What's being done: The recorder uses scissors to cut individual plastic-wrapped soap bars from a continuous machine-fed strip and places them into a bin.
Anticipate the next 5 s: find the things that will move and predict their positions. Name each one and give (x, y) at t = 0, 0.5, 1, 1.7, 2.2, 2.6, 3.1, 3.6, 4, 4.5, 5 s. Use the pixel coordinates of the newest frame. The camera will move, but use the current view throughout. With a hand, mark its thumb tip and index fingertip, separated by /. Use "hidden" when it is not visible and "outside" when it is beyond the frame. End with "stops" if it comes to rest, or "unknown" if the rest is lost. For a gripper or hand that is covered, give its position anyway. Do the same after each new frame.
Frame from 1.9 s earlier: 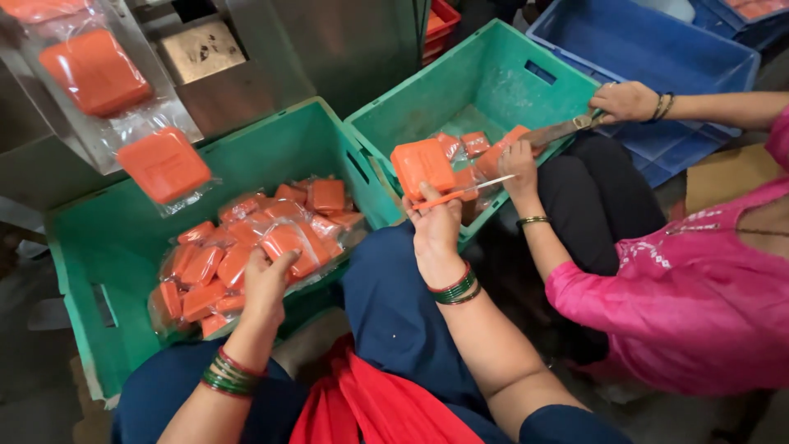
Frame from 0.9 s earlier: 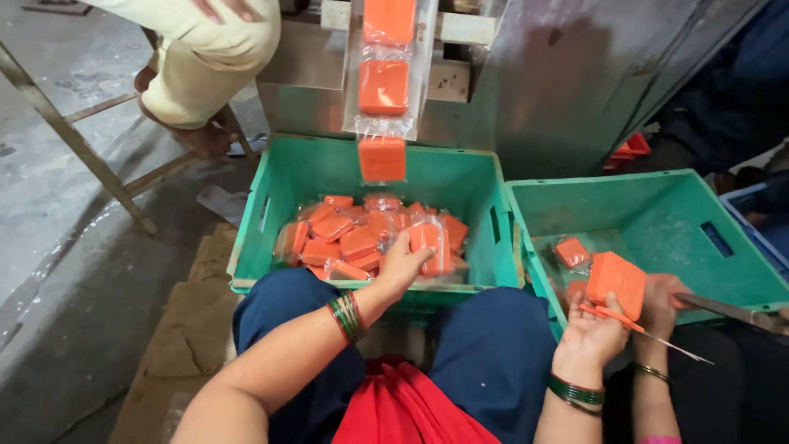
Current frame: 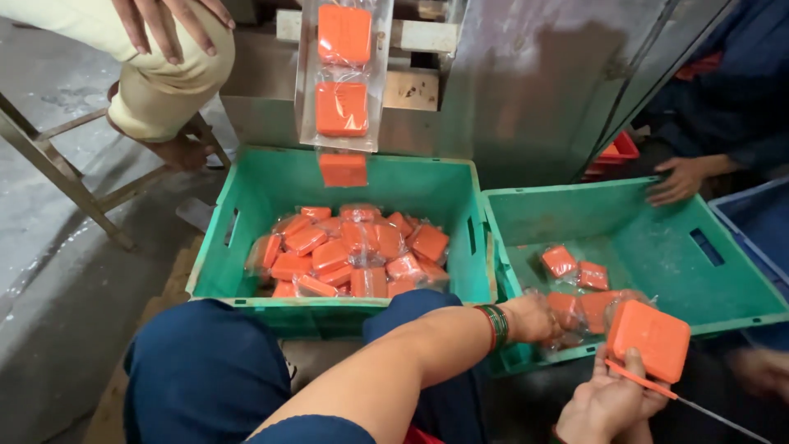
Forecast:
orange-handled scissors: (676, 396) (684, 398) (675, 411) (562, 317) (438, 206) (435, 224) (396, 238) (416, 227) (462, 195) (451, 203) (445, 205)
unwrapped orange soap bar: (648, 340) (708, 195) (708, 195) (708, 195) (708, 195) (708, 195) hidden hidden hidden hidden hidden
left hand: (548, 341)/(554, 336) (545, 343)/(566, 336) (537, 340)/(567, 335) outside/(493, 424) unknown
right hand: (633, 351)/(660, 368) (648, 352)/(673, 358) (630, 367)/(665, 377) (523, 307)/(547, 293) (406, 212)/(428, 194) (402, 243)/(428, 218) (397, 279)/(407, 233) (405, 255)/(419, 217) (436, 210)/(446, 196) (426, 220)/(436, 204) (419, 222)/(429, 206)

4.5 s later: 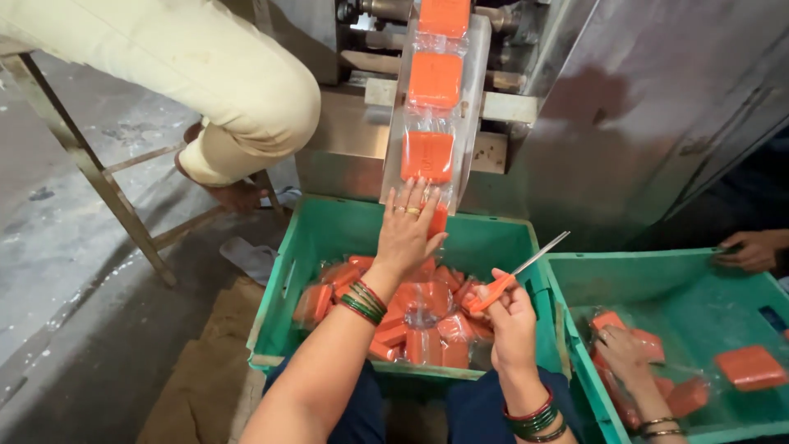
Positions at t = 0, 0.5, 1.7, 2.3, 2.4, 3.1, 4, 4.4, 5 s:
left hand: (445, 236)/(435, 188) (447, 243)/(425, 188) (437, 235)/(425, 195) (439, 232)/(420, 184) (441, 233)/(418, 183) (443, 236)/(420, 185) (447, 239)/(432, 191) (414, 211)/(397, 184) (403, 205)/(399, 214)
right hand: (485, 292)/(494, 273) (477, 293)/(486, 275) (478, 293)/(487, 275) (480, 293)/(488, 275) (481, 293)/(489, 275) (481, 294)/(489, 275) (491, 296)/(504, 278) (485, 295)/(499, 276) (504, 291)/(505, 275)

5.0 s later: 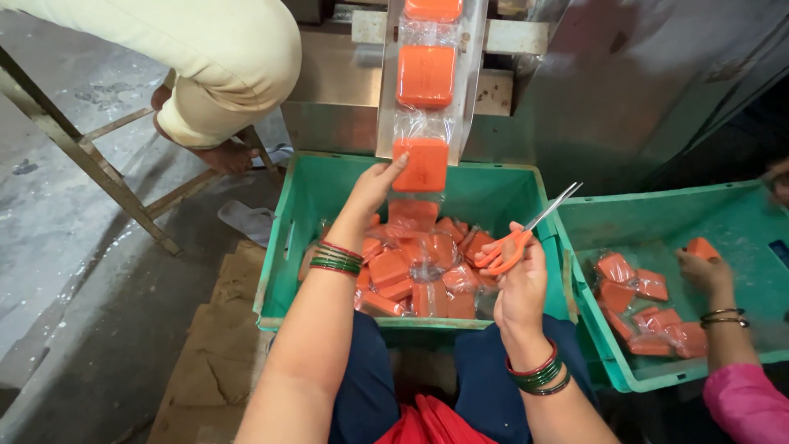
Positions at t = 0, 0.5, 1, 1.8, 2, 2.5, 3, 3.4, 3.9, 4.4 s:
orange-handled scissors: (526, 231) (525, 228) (550, 230) (534, 231) (534, 231) (555, 245) (548, 250) (530, 241) (531, 243) (512, 241)
left hand: (403, 157)/(398, 167) (406, 157)/(384, 146) (453, 192)/(408, 144) (490, 270)/(495, 253) (489, 267)/(493, 255) (487, 290)/(492, 262) (448, 273)/(444, 228) (413, 241)/(395, 218) (423, 164)/(368, 123) (313, 150)/(317, 154)
right hand: (512, 243)/(512, 226) (492, 249)/(518, 223) (528, 250)/(534, 226) (519, 243)/(519, 222) (520, 245)/(521, 224) (511, 254)/(555, 229) (496, 260)/(543, 230) (488, 261)/(521, 224) (489, 259)/(528, 223) (521, 240)/(500, 237)

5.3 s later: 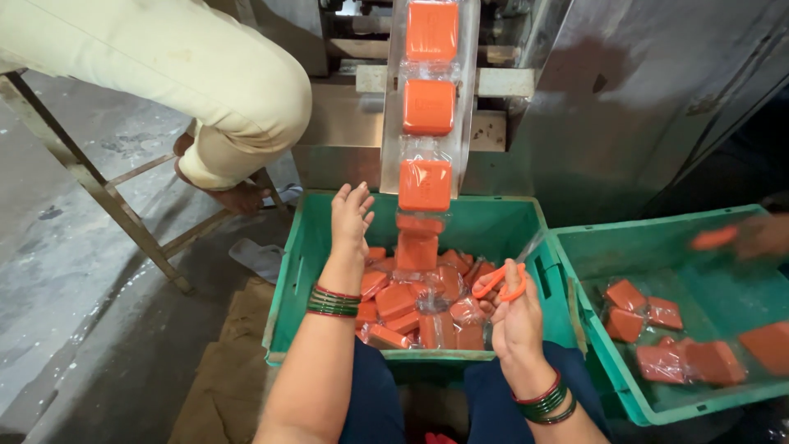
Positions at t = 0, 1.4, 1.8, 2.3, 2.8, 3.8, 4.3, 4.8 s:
orange-handled scissors: (514, 269) (534, 264) (497, 247) (507, 216) (481, 204) (447, 213) (518, 204) (471, 230)
plastic-wrapped orange soap bar: (424, 186) (423, 205) (419, 219) (412, 220) (409, 237) (418, 252) (472, 288) (479, 325)
left hand: (362, 187)/(348, 186) (426, 213)/(424, 211) (421, 228)/(419, 225) (410, 223)/(404, 213) (405, 228)/(409, 226) (413, 251)/(418, 243) (460, 295)/(464, 278) (375, 189)/(369, 202)
right hand: (518, 267)/(503, 264) (504, 281)/(530, 250) (510, 271)/(509, 232) (526, 228)/(515, 212) (498, 217)/(484, 203) (461, 224)/(451, 212) (516, 233)/(513, 209) (478, 262)/(488, 219)

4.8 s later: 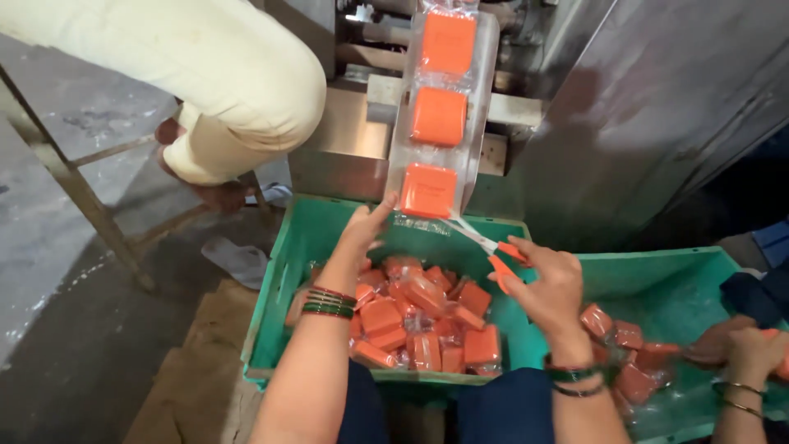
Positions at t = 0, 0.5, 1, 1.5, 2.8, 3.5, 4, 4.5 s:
orange-handled scissors: (492, 249) (512, 237) (515, 237) (520, 235) (497, 222) (463, 226) (449, 223) (436, 232)
plastic-wrapped orange soap bar: (428, 191) (428, 191) (429, 199) (425, 211) (421, 245) (417, 253) (413, 252) (411, 271)
left hand: (391, 196)/(378, 207) (408, 207)/(399, 205) (410, 205)/(400, 206) (419, 208)/(413, 215) (424, 237)/(423, 231) (417, 249)/(418, 241) (414, 247)/(411, 239) (409, 273)/(407, 263)
right hand: (497, 283)/(511, 239) (506, 258)/(524, 234) (506, 257)/(525, 234) (505, 259)/(524, 234) (514, 238)/(502, 221) (481, 240)/(469, 225) (463, 235)/(453, 222) (453, 243)/(443, 233)

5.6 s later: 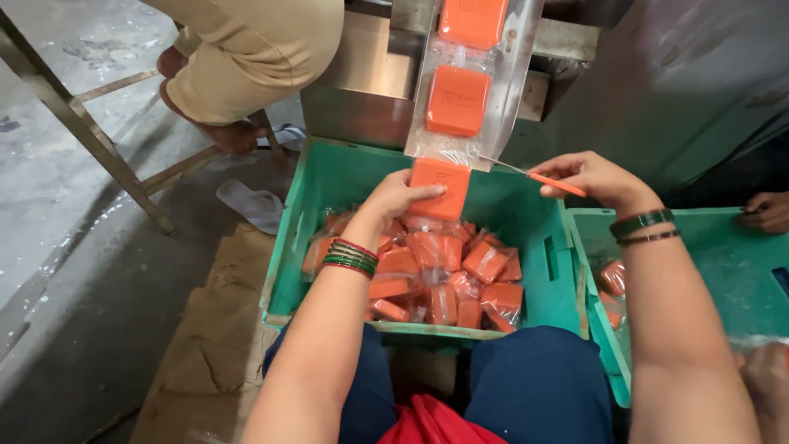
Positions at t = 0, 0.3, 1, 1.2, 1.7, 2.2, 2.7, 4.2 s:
orange-handled scissors: (530, 175) (511, 170) (479, 181) (470, 179) (464, 181) (536, 183) (536, 188) (496, 182)
plastic-wrapped orange soap bar: (439, 189) (437, 198) (434, 210) (430, 214) (426, 217) (409, 192) (444, 186) (420, 223)
plastic-wrapped orange soap bar: (456, 101) (456, 101) (456, 101) (456, 101) (456, 101) (456, 101) (487, 151) (459, 175)
left hand: (442, 189)/(439, 179) (440, 201)/(440, 181) (434, 215)/(435, 195) (431, 216)/(432, 196) (427, 222)/(428, 205) (411, 196)/(413, 177) (449, 183)/(444, 166) (425, 222)/(427, 186)
right hand: (545, 192)/(532, 174) (529, 189)/(516, 170) (494, 195)/(483, 177) (485, 194)/(474, 178) (478, 196)/(468, 182) (536, 209)/(524, 187) (542, 212)/(537, 189) (513, 200)/(498, 184)

